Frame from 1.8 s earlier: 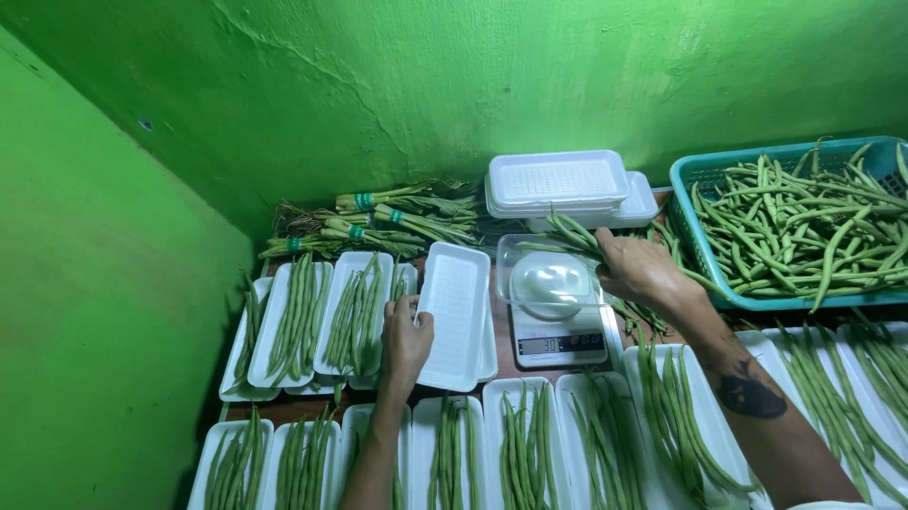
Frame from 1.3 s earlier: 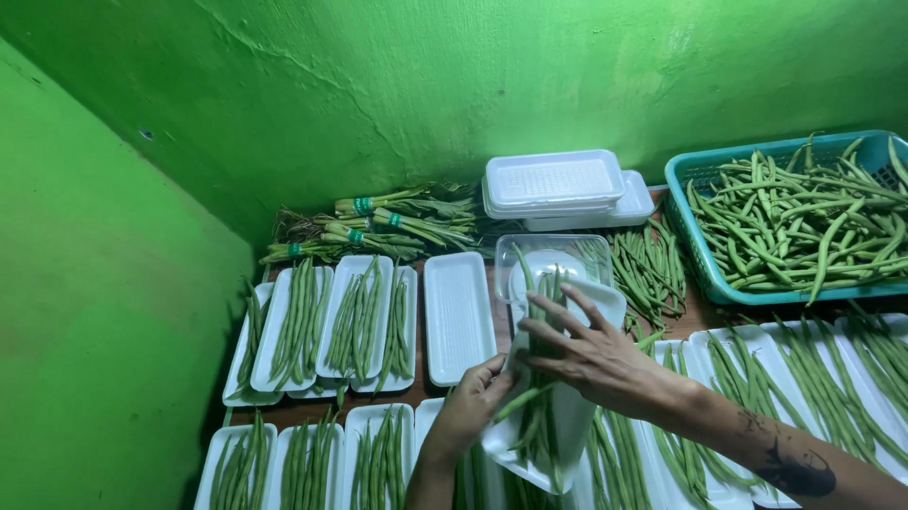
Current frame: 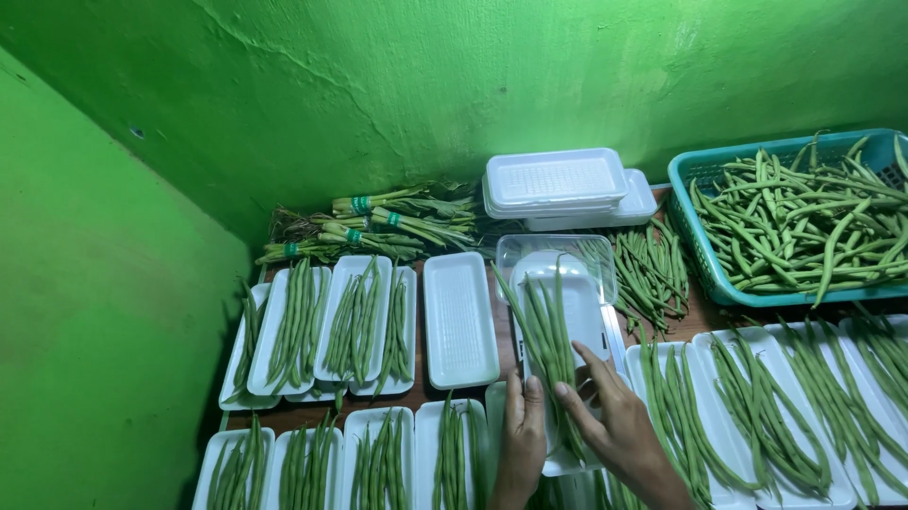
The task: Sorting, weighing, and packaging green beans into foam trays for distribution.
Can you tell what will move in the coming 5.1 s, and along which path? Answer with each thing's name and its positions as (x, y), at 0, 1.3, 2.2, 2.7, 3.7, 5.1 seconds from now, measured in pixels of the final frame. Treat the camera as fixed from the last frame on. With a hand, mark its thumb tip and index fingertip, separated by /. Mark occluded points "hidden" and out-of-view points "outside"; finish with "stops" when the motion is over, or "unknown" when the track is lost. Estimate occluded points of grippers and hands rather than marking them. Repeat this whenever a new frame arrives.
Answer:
white foam tray: (565, 368) (570, 365) (572, 373) (567, 369) (571, 382) (576, 389)
small bunch of green beans: (549, 354) (556, 361) (568, 357) (560, 358) (575, 363) (568, 379)
left hand: (533, 376)/(524, 352) (542, 379)/(543, 368) (545, 378)/(550, 356) (544, 381)/(548, 359) (558, 384)/(558, 374) (577, 391)/(556, 364)
right hand: (560, 391)/(573, 341) (552, 402)/(559, 373) (571, 386)/(574, 366) (554, 399)/(567, 366) (593, 381)/(597, 372) (597, 359)/(605, 354)

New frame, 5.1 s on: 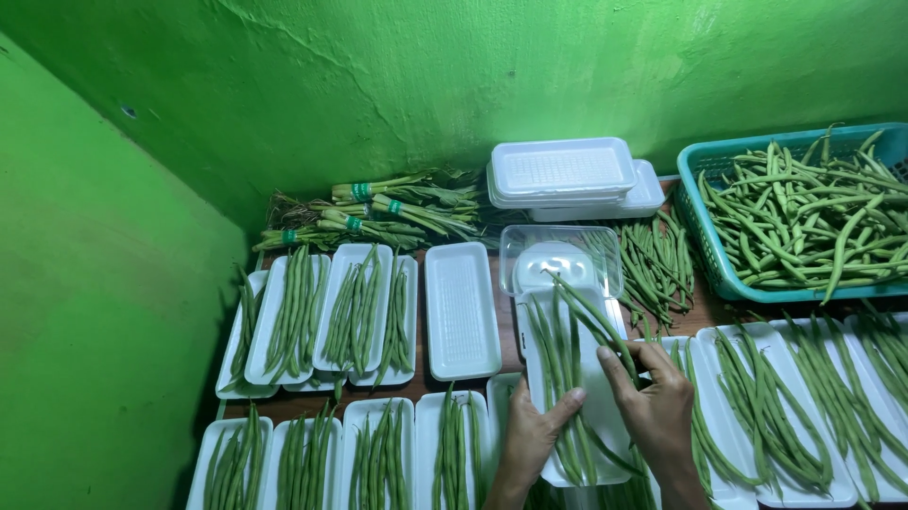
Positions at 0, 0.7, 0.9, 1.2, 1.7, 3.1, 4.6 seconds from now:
white foam tray: (580, 385) (581, 391) (582, 391) (584, 393) (573, 384) (563, 384) (311, 303)
small bunch of green beans: (572, 375) (574, 383) (575, 384) (578, 384) (570, 377) (558, 375) (311, 301)
left hand: (582, 388)/(560, 360) (583, 392)/(563, 366) (583, 393)/(563, 369) (587, 394)/(566, 368) (575, 385)/(559, 362) (566, 383)/(555, 367) (269, 300)/(278, 290)
right hand: (603, 356)/(611, 350) (624, 350)/(633, 339) (637, 347)/(645, 339) (612, 360)/(610, 357) (613, 372)/(608, 351) (575, 396)/(576, 384) (599, 400)/(595, 374)

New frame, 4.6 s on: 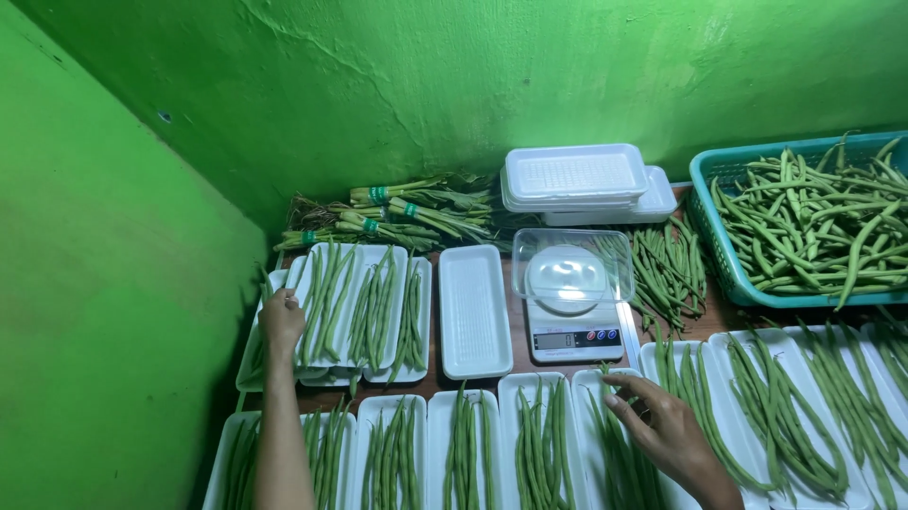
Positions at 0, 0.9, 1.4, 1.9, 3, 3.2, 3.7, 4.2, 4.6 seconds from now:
single green bean: hidden hidden hidden (757, 274) (562, 370) (576, 284) (576, 265) stops
large handful of green beans: hidden hidden (848, 212) (848, 212) (848, 212) (848, 212) (848, 212) (848, 212) (831, 198)
left hand: (287, 301)/(296, 292) (530, 329)/(529, 309) (585, 387)/(590, 373) (587, 387)/(594, 373) (543, 353)/(546, 337) (537, 354)/(520, 319) (537, 361)/(538, 337) (528, 357)/(534, 342) (523, 356)/(530, 344)
right hand: (609, 402)/(605, 377) (652, 399)/(646, 381) (775, 273)/(790, 248) (813, 312)/(820, 303) (607, 426)/(603, 400) (626, 329)/(625, 313) (779, 239)/(870, 200) (740, 228)/(812, 183) (753, 228)/(811, 179)

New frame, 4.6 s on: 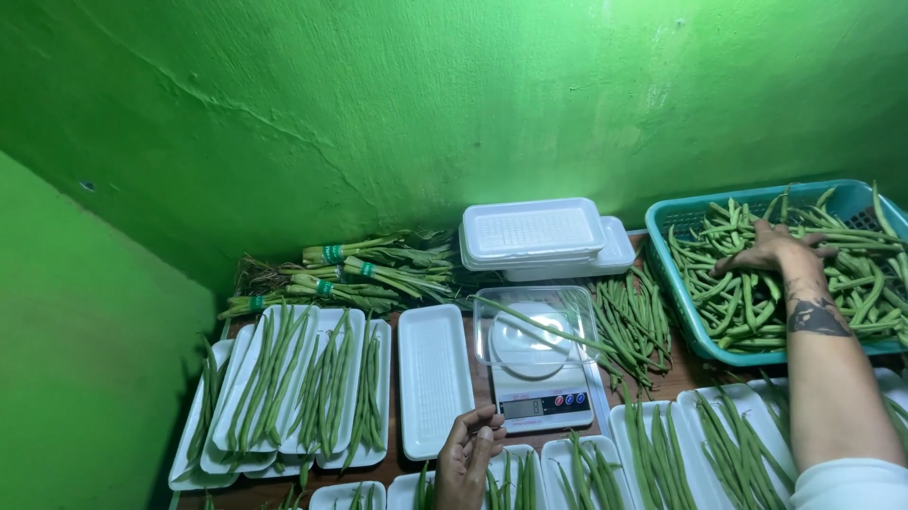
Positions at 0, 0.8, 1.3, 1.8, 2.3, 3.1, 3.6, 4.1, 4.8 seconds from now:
large handful of green beans: (777, 244) (771, 230) (823, 216) (746, 331) (745, 324) (748, 349) stops
single green bean: hidden hidden hidden hidden hidden hidden (817, 270) (834, 396) (563, 457)
left hand: (486, 427)/(494, 410) (505, 430)/(511, 414) (514, 437)/(521, 420) (516, 455)/(523, 438) (512, 457)/(522, 445) (514, 464)/(525, 449) (515, 466)/(528, 450) (540, 471)/(549, 450) (560, 440)/(583, 460)
right hand: (708, 270)/(757, 220) (740, 256)/(776, 215) (791, 225)/(844, 218) (740, 376)/(735, 310) (741, 365)/(743, 283) (724, 258)/(724, 252) (877, 227)/(878, 223) (754, 383)/(773, 347) (588, 453)/(566, 412)

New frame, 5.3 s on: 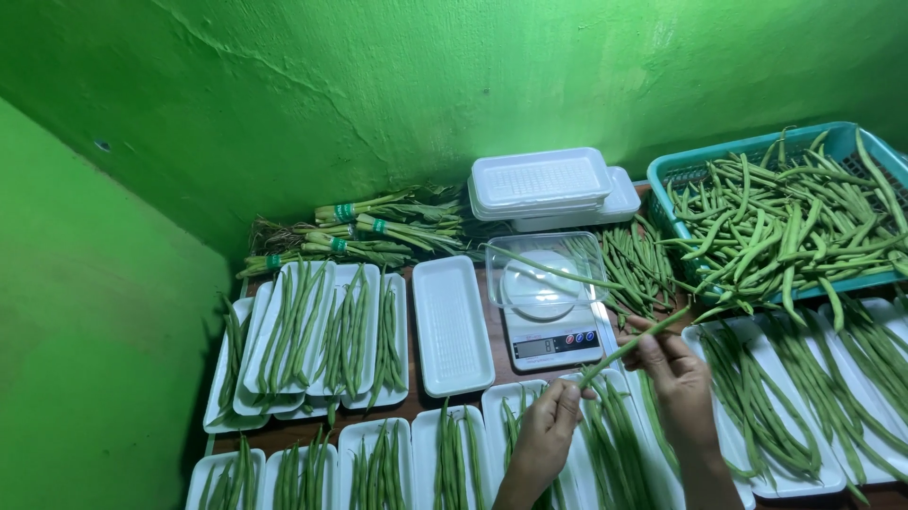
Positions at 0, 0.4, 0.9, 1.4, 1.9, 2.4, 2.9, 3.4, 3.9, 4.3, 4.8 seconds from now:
single green bean: (631, 344) (565, 244) (552, 267) (552, 267) (552, 267) (552, 267) (552, 267) hidden hidden hidden hidden
single green bean: hidden hidden hidden (809, 225) (527, 348) (558, 360) (538, 273) (556, 276) stops
single green bean: hidden hidden hidden hidden hidden hidden hidden hidden hidden (720, 249) (663, 329)
left hand: (575, 388)/(595, 397) (554, 390)/(558, 367) (542, 387)/(551, 372) (551, 389)/(559, 371) (586, 367)/(582, 354) (483, 355)/(487, 349) (492, 362)/(467, 334) (486, 366)/(469, 339) (487, 367)/(481, 344) (522, 354)/(530, 332) (629, 385)/(628, 367)
right hand: (642, 344)/(628, 327) (578, 280)/(575, 256) (678, 273)/(679, 236) (891, 245)/(867, 251) (614, 364)/(595, 369) (656, 362)/(642, 363) (583, 305)/(573, 281) (573, 353)/(563, 332) (678, 242)/(681, 230) (776, 215)/(757, 206) (696, 282)/(694, 300)

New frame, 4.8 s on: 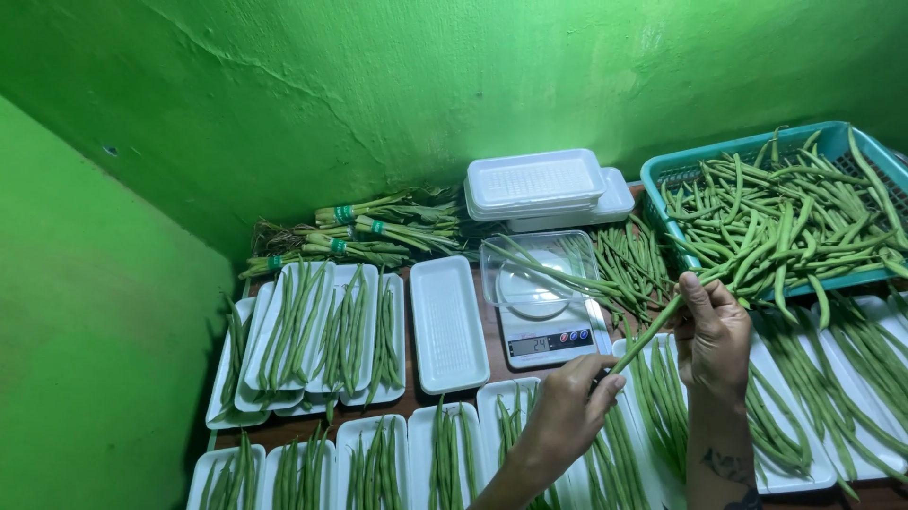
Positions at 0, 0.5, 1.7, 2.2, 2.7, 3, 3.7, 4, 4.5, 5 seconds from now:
single green bean: (655, 324) hidden (600, 325) (611, 299) (552, 280) (552, 280) hidden hidden hidden hidden
single green bean: hidden hidden hidden hidden hidden hidden (649, 279) (591, 310) (591, 322) (555, 279)
left hand: (621, 379)/(620, 362) (505, 263)/(501, 258) (592, 275)/(600, 270) (560, 313)/(568, 301) (488, 292)/(499, 268) (535, 322)/(546, 299) (596, 236)/(623, 245) (583, 251)/(604, 248) (584, 306)/(571, 285) (518, 280)/(523, 262)
right hand: (687, 278)/(686, 295) (573, 254)/(569, 231) (599, 312)/(577, 302) (640, 291)/(637, 282) (711, 247)/(695, 218) (693, 245)/(692, 232) (702, 309)/(709, 294) (614, 331)/(609, 307) (607, 345)/(604, 319) (588, 286)/(593, 274)

